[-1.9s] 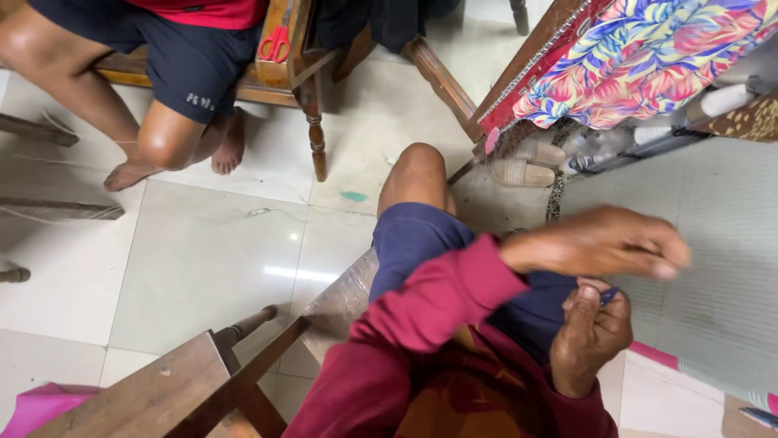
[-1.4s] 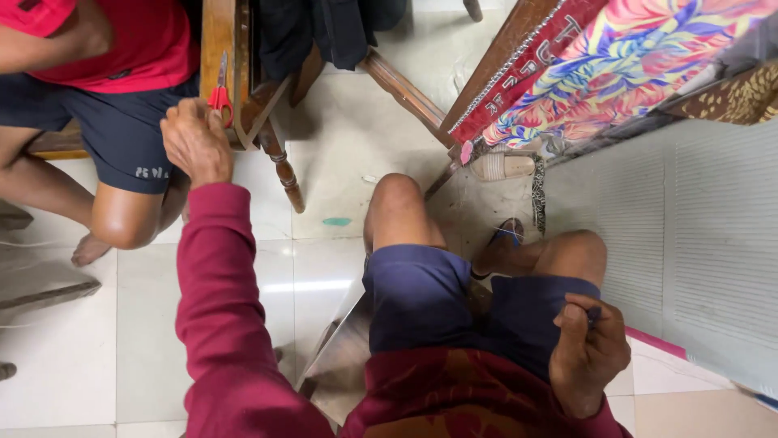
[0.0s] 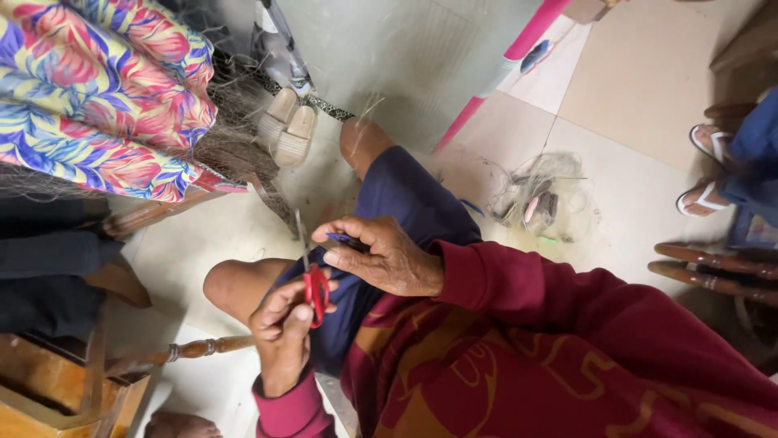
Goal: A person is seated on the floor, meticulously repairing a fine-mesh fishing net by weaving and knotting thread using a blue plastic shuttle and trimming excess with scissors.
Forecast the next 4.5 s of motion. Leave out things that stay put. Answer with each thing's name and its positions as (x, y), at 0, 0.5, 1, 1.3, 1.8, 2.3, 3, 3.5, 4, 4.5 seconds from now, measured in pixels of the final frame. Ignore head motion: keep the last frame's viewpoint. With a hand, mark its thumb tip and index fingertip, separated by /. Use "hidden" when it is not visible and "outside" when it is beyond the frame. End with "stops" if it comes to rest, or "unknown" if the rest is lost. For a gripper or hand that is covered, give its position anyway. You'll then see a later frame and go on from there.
red-handled scissors: (310, 273) (332, 270) (340, 285) (277, 269) (307, 246) (302, 236) (293, 227) (292, 222) (292, 228) (295, 220)
blue plastic netting shuttle: (343, 238) (335, 237) (335, 245) (350, 238) (337, 255) (330, 258) (331, 262) (330, 263) (330, 265) (326, 270)
left hand: (309, 307)/(313, 280) (336, 288)/(329, 267) (355, 292)/(343, 266) (302, 312)/(295, 273) (314, 305)/(328, 250) (308, 283)/(315, 271) (301, 269)/(306, 244) (297, 260)/(302, 252) (297, 271)/(296, 248) (289, 263)/(296, 236)
right hand: (333, 258)/(321, 238) (329, 249)/(333, 246) (330, 258)/(338, 259) (347, 256)/(342, 235) (341, 270)/(341, 253) (335, 271)/(338, 256) (332, 274)/(331, 256) (330, 274)/(330, 256) (330, 276)/(331, 259) (327, 281)/(326, 264)

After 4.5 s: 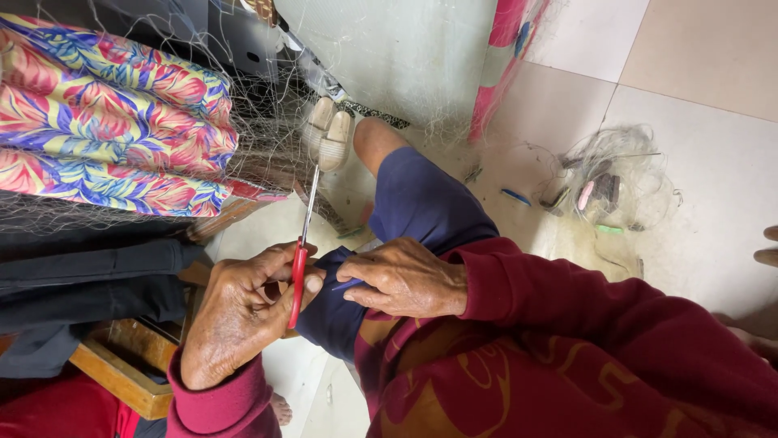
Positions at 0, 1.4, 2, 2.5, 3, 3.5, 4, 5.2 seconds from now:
red-handled scissors: (303, 247) (295, 246) (292, 307) (304, 263) (298, 257) stops
left hand: (309, 286)/(312, 258) (298, 283)/(305, 262) (303, 354)/(302, 301) (299, 308)/(296, 270) (281, 299)/(283, 273) (277, 303)/(279, 266) (270, 303)/(278, 269) (270, 301)/(278, 268)

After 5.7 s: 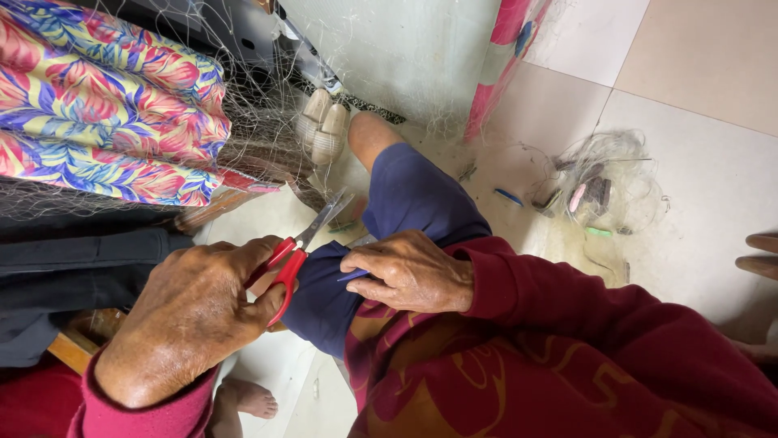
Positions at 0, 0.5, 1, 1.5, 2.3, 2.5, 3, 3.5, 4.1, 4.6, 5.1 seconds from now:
red-handled scissors: (295, 246) hidden (310, 285) (152, 318) (155, 344) (121, 372) (118, 405) stops
blue plastic netting shuttle: (354, 275) (357, 275) (390, 224) (336, 224) (373, 233) (319, 231) (303, 224) (300, 239) (233, 246) (115, 281) (172, 45)
fine-mesh fishing net: (263, 122) (263, 122) (263, 122) (263, 122) (263, 122) (263, 122) (263, 122) (263, 122) (263, 122) (263, 122) (278, 64)
left hand: (271, 293)/(276, 257) (282, 302)/(292, 286) (384, 278)/(373, 273) (289, 282)/(279, 281) (223, 339)/(207, 350) (191, 363)/(176, 382) (213, 355)/(195, 355) (332, 251)/(304, 235) (237, 257)/(250, 236) (163, 252)/(141, 239) (197, 23)/(214, 45)
right hand: (354, 285)/(351, 268) (358, 287)/(357, 273) (377, 236)/(373, 239) (324, 250)/(323, 228) (370, 254)/(362, 246) (317, 251)/(307, 245) (301, 248)/(289, 229) (306, 248)/(281, 202) (399, 155)/(369, 135) (466, 88)/(461, 36) outside

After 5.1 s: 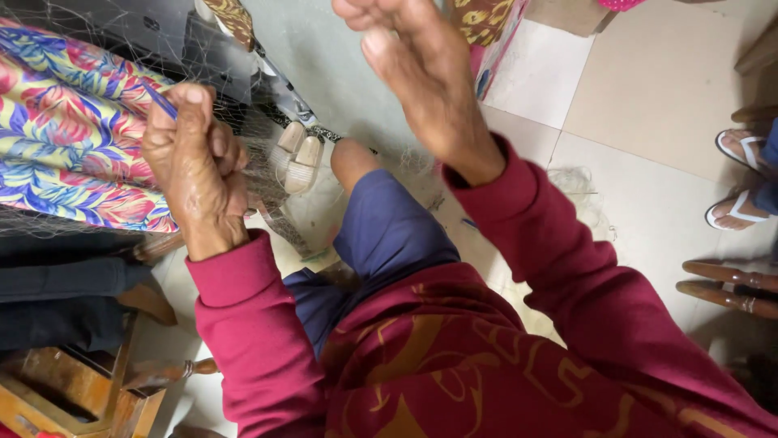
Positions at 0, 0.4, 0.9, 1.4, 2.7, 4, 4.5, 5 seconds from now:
blue plastic netting shuttle: (164, 103) (140, 179) (64, 301) hidden (97, 264) (269, 189) (224, 229) (210, 253)
fine-mesh fishing net: (249, 128) (222, 136) (210, 158) (210, 158) (211, 169) (213, 166) (237, 152) (232, 167)
left hand: (188, 91)/(198, 105) (165, 166)/(175, 176) (83, 284)/(113, 306) outside (126, 254)/(132, 265) (241, 210)/(280, 148) (240, 229)/(252, 230) (225, 251)/(238, 251)
right hand: (373, 47)/outside (311, 35)/(310, 25) (333, 165)/(326, 111) (286, 144)/(277, 82) (266, 181)/(242, 140) (296, 225)/(279, 219) (290, 200)/(279, 200) (270, 215)/(262, 216)

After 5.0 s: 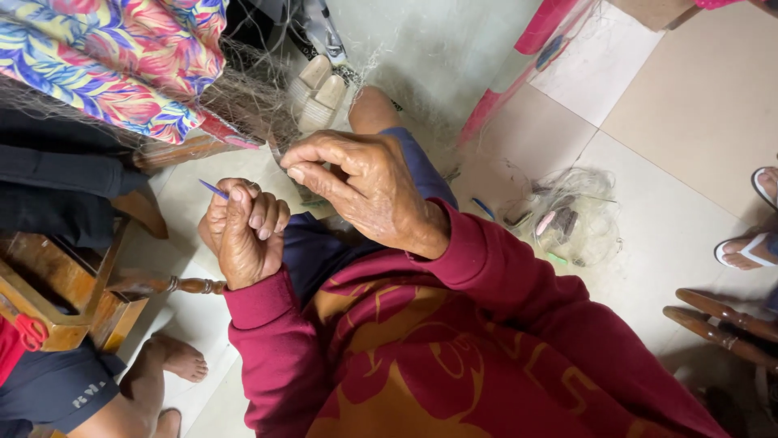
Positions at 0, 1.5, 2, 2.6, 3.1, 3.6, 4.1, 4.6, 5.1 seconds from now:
blue plastic netting shuttle: (219, 192) (196, 217) (185, 215) (193, 222) (217, 220) (255, 196) (272, 195) (279, 202) (190, 80)
fine-mesh fishing net: (255, 103) (234, 84) (237, 77) (247, 91) (267, 75) (292, 85) (283, 88) (294, 91) (301, 69)
left hand: (235, 192)/(249, 195) (216, 219)/(226, 220) (207, 215)/(214, 218) (212, 223)/(220, 227) (235, 221)/(244, 222) (273, 195)/(280, 193) (289, 193)/(298, 192) (297, 197)/(304, 192) (245, 61)/(237, 19)
right hand: (290, 165)/(281, 165) (293, 130)/(293, 137) (300, 141)/(284, 121) (301, 155)/(289, 121) (318, 109)/(304, 56) (347, 115)/(338, 69) (325, 135)/(327, 85) (320, 145)/(319, 146) (316, 139)/(317, 132)

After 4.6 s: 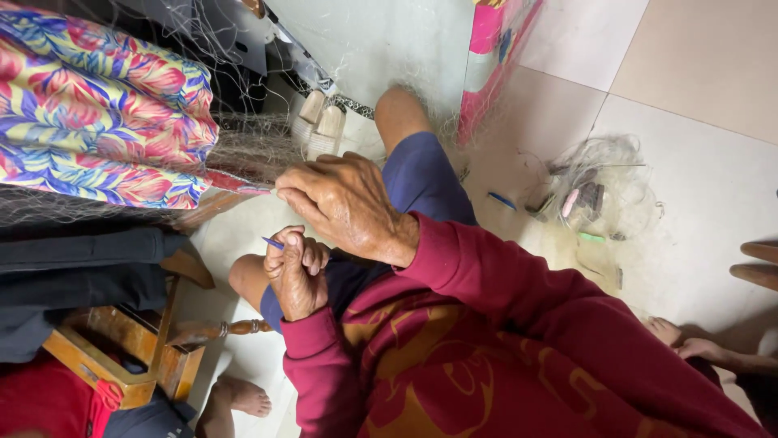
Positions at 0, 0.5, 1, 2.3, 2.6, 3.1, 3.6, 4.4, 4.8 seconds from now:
blue plastic netting shuttle: (277, 245) (141, 176) (67, 59) (13, 198) (34, 214) (45, 215) (20, 214) (20, 224) (33, 219)
fine-mesh fishing net: (249, 152) (247, 133) (250, 131) (213, 149) (215, 159) (201, 156) (205, 144) (198, 158) (198, 152)
left hand: (292, 237)/(298, 230) (187, 145)/(168, 115) (69, 72)/(44, 21) (15, 199)/(11, 189) (35, 223)/(28, 208) (47, 227)/(29, 206) (29, 218)/outside (31, 221)/outside (32, 205)/outside
right hand: (286, 192)/(286, 193) (279, 188)/(277, 182) (287, 190)/(276, 173) (238, 160)/(213, 112) (203, 144)/(183, 94) (173, 103)/(164, 101) (219, 144)/(211, 143) (228, 149)/(228, 150) (231, 148)/(231, 146)

